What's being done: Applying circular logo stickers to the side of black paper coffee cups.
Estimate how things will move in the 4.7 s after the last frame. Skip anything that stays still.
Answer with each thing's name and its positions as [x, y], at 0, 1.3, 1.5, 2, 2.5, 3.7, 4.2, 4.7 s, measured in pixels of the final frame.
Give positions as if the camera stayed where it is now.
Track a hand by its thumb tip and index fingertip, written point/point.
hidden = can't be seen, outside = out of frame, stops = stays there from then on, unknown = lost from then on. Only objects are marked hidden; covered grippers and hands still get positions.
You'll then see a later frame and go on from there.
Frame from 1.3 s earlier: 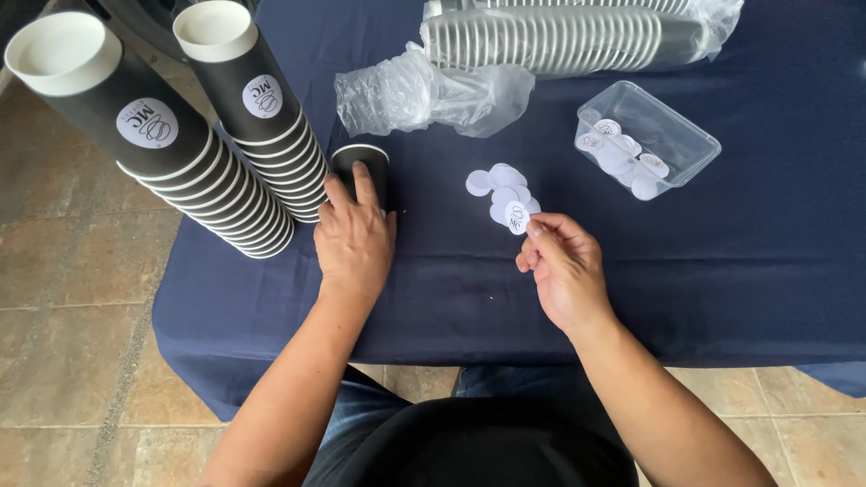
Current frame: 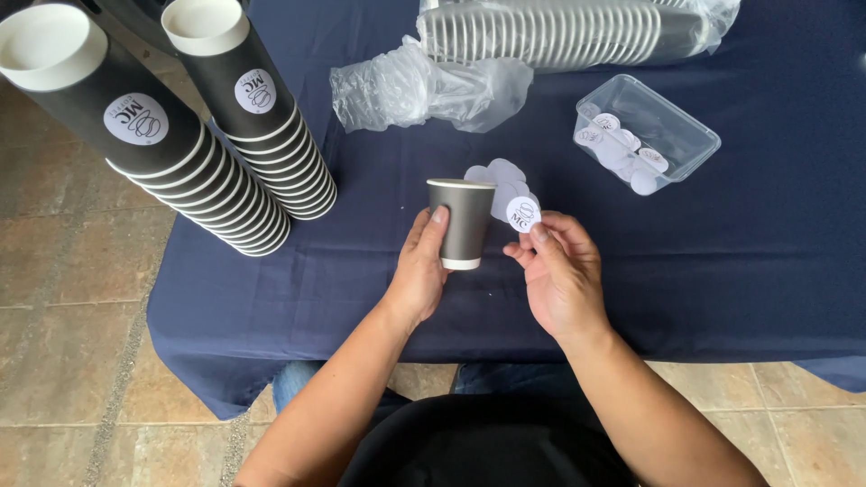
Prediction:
round white logo sticker: [522, 214] [520, 229] [505, 238] [481, 245] [474, 245] [477, 243] [477, 246] [466, 246]
left hand: [438, 208]/[459, 210] [437, 207]/[460, 221] [448, 212]/[465, 220] [434, 205]/[476, 211] [446, 214]/[478, 215] [478, 232]/[476, 219] [480, 236]/[466, 226] [490, 243]/[462, 213]
right hand: [539, 231]/[534, 221] [541, 240]/[532, 232] [524, 246]/[518, 240] [501, 250]/[492, 243] [494, 252]/[483, 242] [493, 248]/[486, 240] [490, 247]/[503, 232] [485, 257]/[503, 219]

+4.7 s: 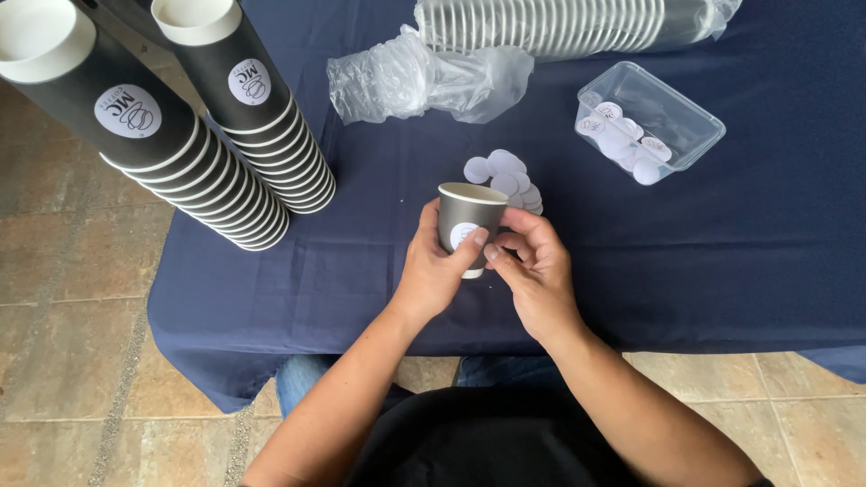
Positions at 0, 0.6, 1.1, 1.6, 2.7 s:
black paper coffee cup: [471, 229] [442, 223] [388, 241] [347, 252] [355, 215]
round white logo sticker: [465, 238] [434, 226] [386, 248] [347, 255] [364, 222]
shorter stack of stickered black cups: [256, 108] [256, 108] [256, 108] [245, 108] [433, 151]
left hand: [490, 235]/[462, 205] [442, 207]/[444, 214] [374, 245]/[363, 221] [340, 258]/[322, 235] [354, 221]/[324, 204]
right hand: [485, 249]/[503, 210] [478, 232]/[476, 201] [386, 176]/[398, 122] [279, 198]/[293, 105] [492, 163]/[464, 103]

